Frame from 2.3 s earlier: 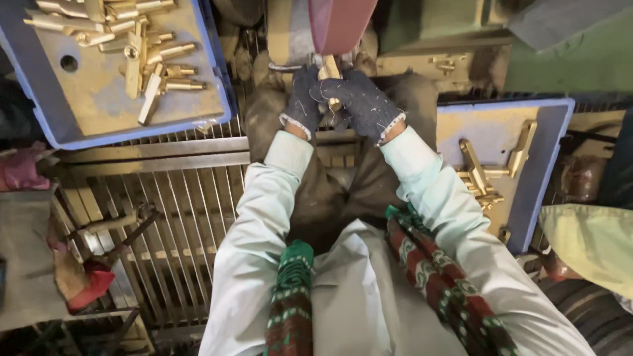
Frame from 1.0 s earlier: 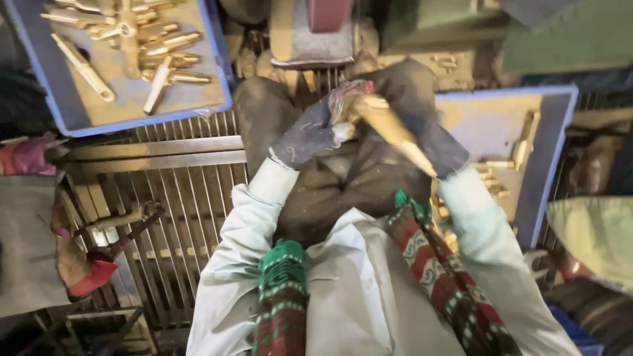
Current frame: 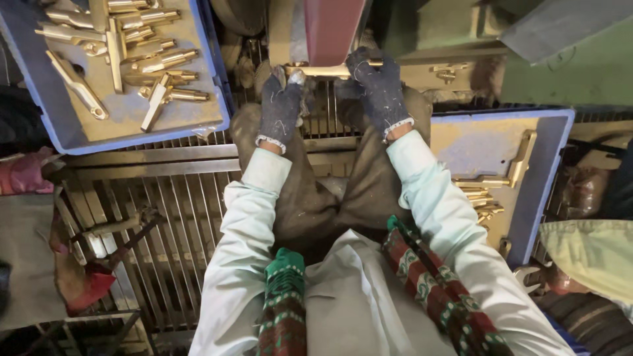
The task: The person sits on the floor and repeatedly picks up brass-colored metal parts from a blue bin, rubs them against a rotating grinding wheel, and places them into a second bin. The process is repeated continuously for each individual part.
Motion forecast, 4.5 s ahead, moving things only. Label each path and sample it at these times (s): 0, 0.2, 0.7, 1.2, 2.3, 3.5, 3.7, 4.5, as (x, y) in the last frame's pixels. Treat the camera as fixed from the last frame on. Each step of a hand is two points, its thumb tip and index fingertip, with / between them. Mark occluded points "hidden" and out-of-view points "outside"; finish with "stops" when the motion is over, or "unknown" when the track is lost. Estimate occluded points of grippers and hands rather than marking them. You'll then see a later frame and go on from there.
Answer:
brass rod-end part: (331, 70) (325, 64) (330, 86) (293, 94) (336, 98) (334, 67) (343, 77) (359, 85)
left hand: (299, 70)/(299, 77) (303, 71)/(302, 75) (306, 94)/(300, 75) (269, 71)/(266, 44) (290, 101)/(285, 77) (304, 72)/(309, 71) (305, 85)/(299, 67) (328, 79)/(325, 75)
right hand: (355, 59)/(359, 53) (359, 59)/(368, 42) (363, 85)/(369, 66) (314, 110)/(318, 89) (358, 115)/(368, 80) (361, 60)/(372, 46) (368, 75)/(382, 48) (385, 72)/(396, 64)

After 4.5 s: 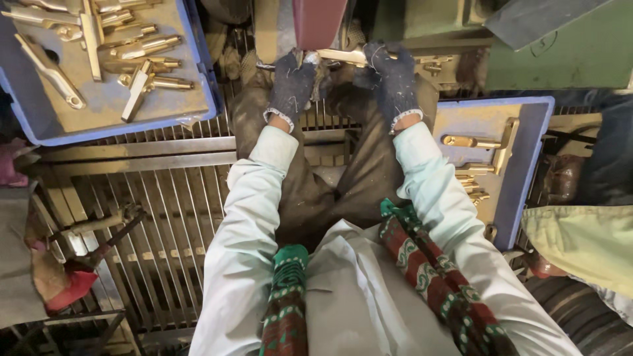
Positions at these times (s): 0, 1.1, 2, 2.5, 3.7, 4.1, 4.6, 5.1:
brass rod-end part: (346, 57) (331, 49) (320, 88) (323, 86) (314, 80) (284, 125) (136, 43) (90, 18)
left hand: (315, 56)/(312, 52) (297, 53)/(293, 45) (309, 54)/(318, 53) (309, 58)/(317, 58) (305, 63)/(313, 64) (281, 95)/(286, 80) (132, 57)/(133, 63) (165, 88)/(172, 78)
right hand: (374, 47)/(385, 41) (358, 44)/(365, 34) (312, 114)/(312, 100) (322, 100)/(314, 94) (304, 85)/(303, 93) (337, 127)/(341, 107) (517, 44)/(503, 5) (559, 2)/outside

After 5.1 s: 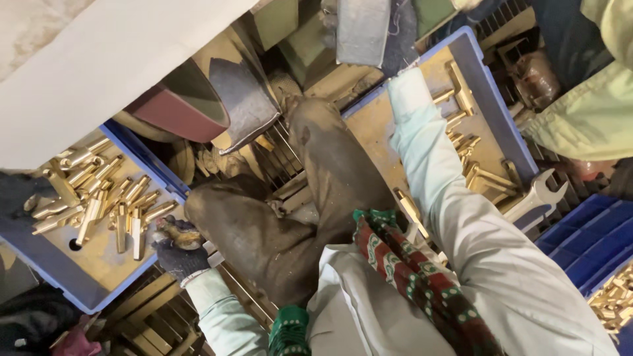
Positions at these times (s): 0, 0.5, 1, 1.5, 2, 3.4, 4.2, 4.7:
brass rod-end part: (441, 97) (441, 97) (441, 97) (407, 118) (279, 187) (235, 120) (200, 128) (206, 136)
left hand: (159, 234)/(160, 222) (153, 222)/(159, 208) (243, 189)/(229, 185) (224, 198)/(230, 183) (267, 198)/(254, 174) (219, 130)/(214, 124) (173, 118)/(178, 118) (181, 131)/(164, 128)
right hand: outside outside/(334, 2) (409, 127)/(416, 103) (402, 119)/(399, 106) (307, 196)/(286, 163) (238, 107)/(245, 85) (221, 150)/(227, 148) (227, 156)/(231, 144)

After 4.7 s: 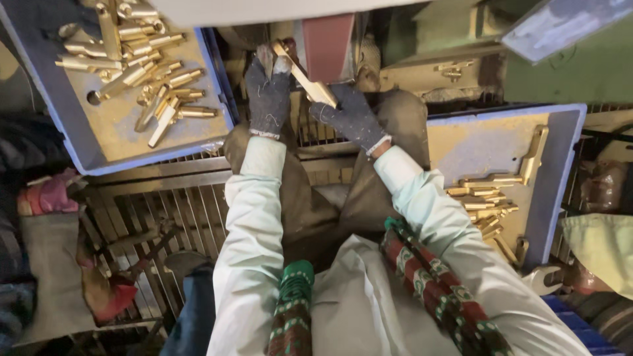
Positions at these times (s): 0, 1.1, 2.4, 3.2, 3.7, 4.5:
brass rod-end part: (307, 79) (329, 84) (354, 81) (343, 87) (342, 137) (334, 114)
left hand: (286, 59)/(267, 45) (296, 88)/(298, 92) (321, 83)/(319, 80) (307, 99)/(307, 97) (309, 151)/(304, 124) (319, 91)/(322, 90)
right hand: (313, 110)/(319, 98) (353, 77)/(358, 67) (378, 77)/(390, 67) (365, 84)/(375, 68) (359, 163)/(363, 135) (323, 144)/(320, 137)

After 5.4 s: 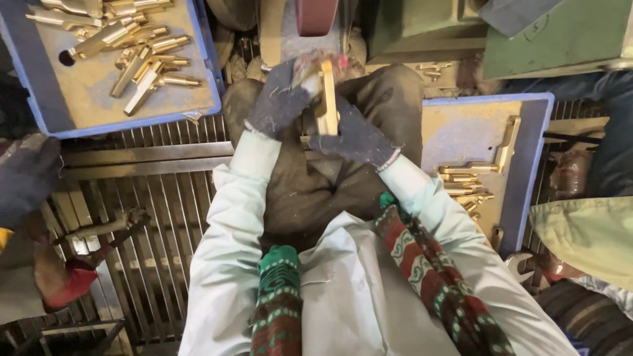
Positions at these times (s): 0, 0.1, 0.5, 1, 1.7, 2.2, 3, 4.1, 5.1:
brass rod-end part: (328, 101) (326, 87) (322, 98) (305, 116) (170, 106) (169, 94) stops
brass rod-end part: (469, 169) (469, 169) (469, 169) (469, 169) (473, 179) (459, 115) (307, 39) (286, 27) (311, 34)
left hand: (322, 79)/(326, 62) (313, 66)/(317, 62) (325, 99)/(315, 86) (277, 98)/(284, 88) (178, 106)/(160, 101) (291, 88)/(291, 66) (274, 47)/(276, 45) outside/(262, 0) (274, 44)/(263, 27)
right hand: (314, 140)/(319, 108) (312, 130)/(316, 103) (314, 111)/(311, 116) (316, 165)/(324, 145) (480, 164)/(492, 176) (484, 130)/(495, 114) (320, 23)/(331, 16) (293, 53)/(292, 50) (341, 39)/(349, 16)

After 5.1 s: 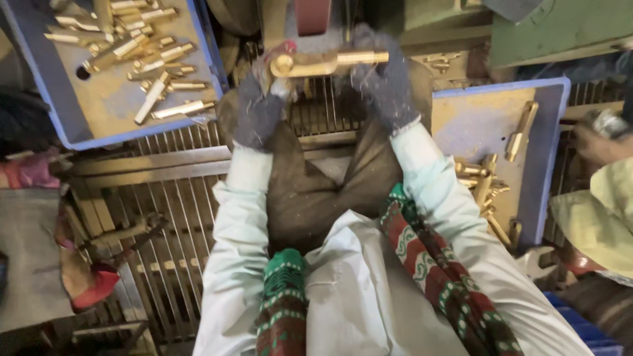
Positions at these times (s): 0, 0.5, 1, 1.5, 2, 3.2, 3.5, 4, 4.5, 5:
brass rod-end part: (326, 62) (328, 59) (324, 52) (361, 61) (355, 56) (351, 110) (351, 107) (347, 82) (349, 104) (331, 105)
left hand: (288, 77)/(277, 57) (295, 62)/(286, 64) (294, 63)/(292, 54) (319, 66)/(325, 51) (318, 64)/(312, 68) (312, 109)/(306, 88) (319, 118)/(316, 82) (318, 84)/(322, 76) (325, 102)/(330, 78) (325, 80)/(330, 72)
right hand: (357, 67)/(365, 40) (355, 54)/(361, 39) (353, 42)/(366, 16) (388, 62)/(396, 36) (377, 52)/(385, 43) (372, 133)/(394, 102) (365, 133)/(374, 106) (371, 84)/(380, 82) (356, 140)/(363, 106) (325, 147)/(323, 122)

